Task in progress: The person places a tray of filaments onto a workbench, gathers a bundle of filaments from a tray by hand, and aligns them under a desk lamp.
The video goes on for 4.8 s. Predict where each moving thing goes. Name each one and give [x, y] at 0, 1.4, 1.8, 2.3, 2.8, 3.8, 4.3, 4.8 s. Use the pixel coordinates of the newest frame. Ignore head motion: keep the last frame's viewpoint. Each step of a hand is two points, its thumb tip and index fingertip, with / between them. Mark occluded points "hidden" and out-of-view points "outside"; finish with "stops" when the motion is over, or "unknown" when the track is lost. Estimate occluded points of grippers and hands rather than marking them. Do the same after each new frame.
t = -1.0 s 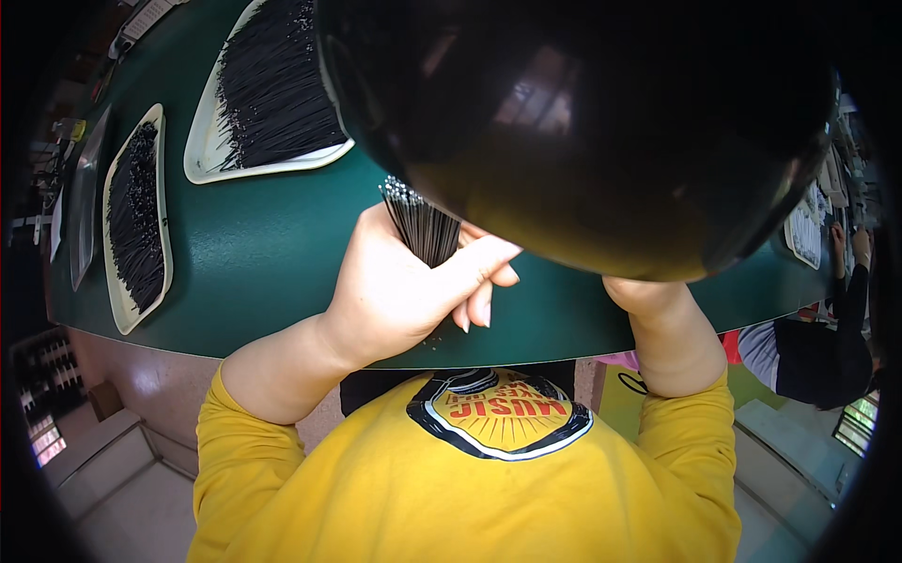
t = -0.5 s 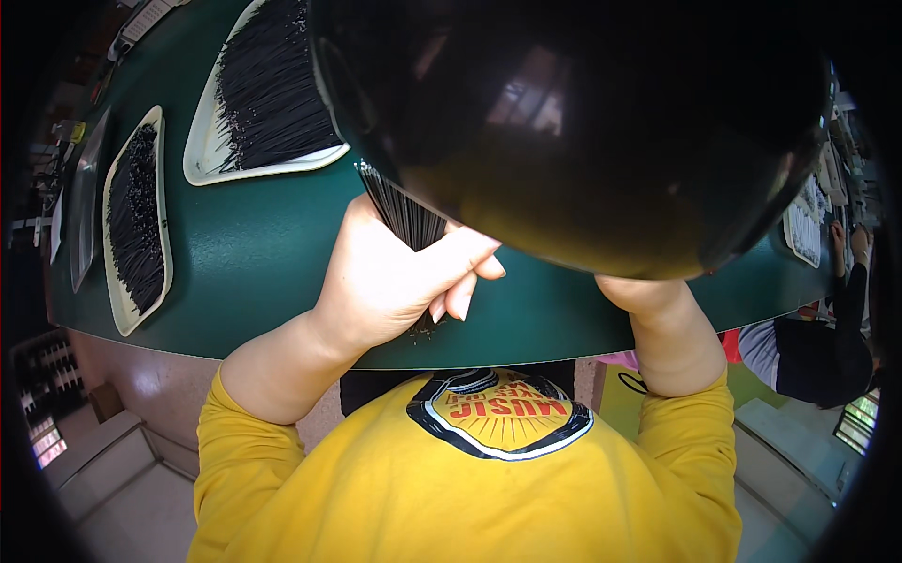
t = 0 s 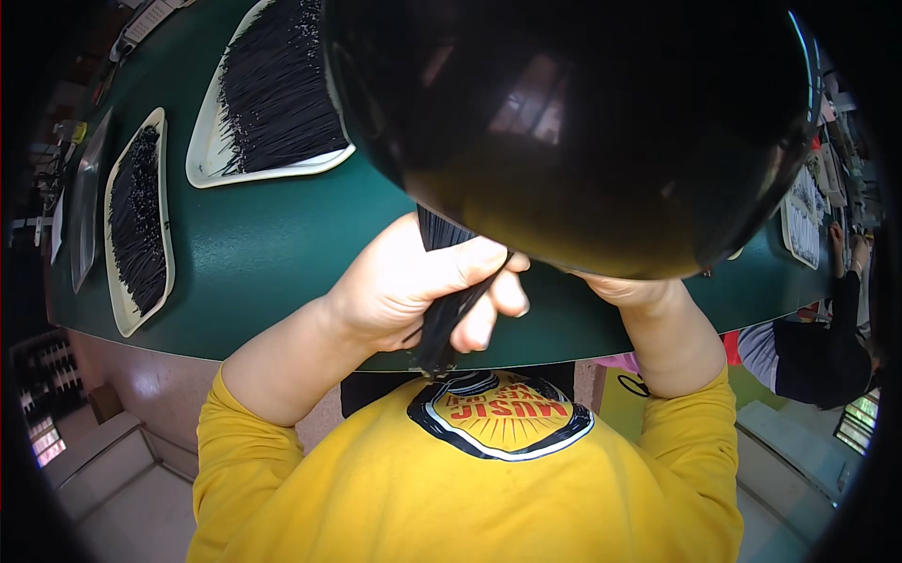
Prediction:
bundle of black filaments: [448, 274] [435, 257] [435, 259] [383, 221] [476, 233] [434, 248] [426, 245] [444, 265]
left hand: [495, 248]/[508, 265] [491, 244]/[513, 256] [494, 249]/[515, 262] [468, 226]/[463, 238] [528, 257]/[527, 263] [494, 242]/[498, 248] [485, 236]/[489, 260] [497, 250]/[501, 272]
right hand: [527, 253]/[505, 188] [575, 214]/[559, 188] [586, 212]/[573, 184] [608, 143]/[612, 117] [561, 194]/[555, 177] [541, 215]/[539, 197] [546, 220]/[541, 213] [527, 257]/[517, 217]

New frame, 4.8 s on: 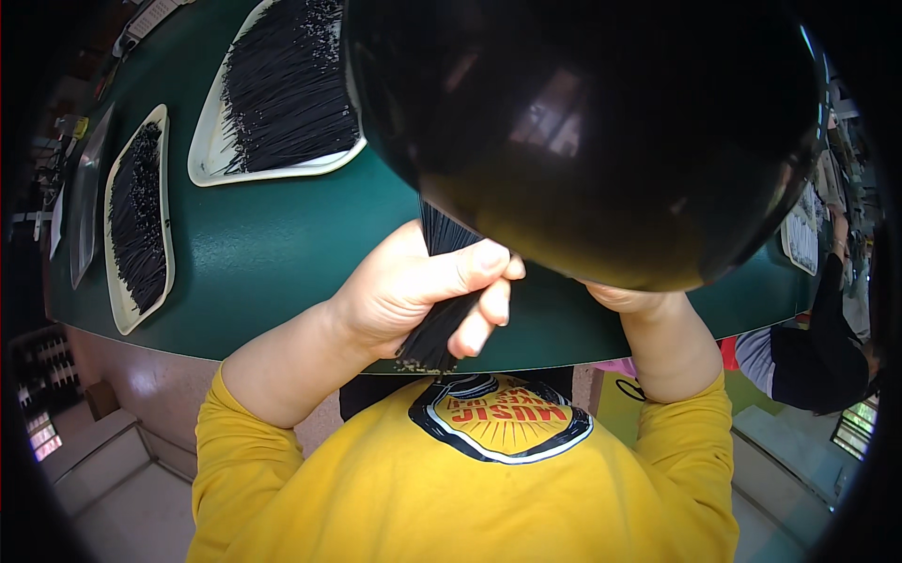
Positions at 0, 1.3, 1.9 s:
bundle of black filaments: [448, 270] [405, 226] [412, 228]
left hand: [501, 256]/[505, 278] [486, 220]/[481, 219] [483, 225]/[476, 233]
right hand: [530, 263]/[521, 223] [563, 229]/[553, 216] [564, 217]/[550, 203]

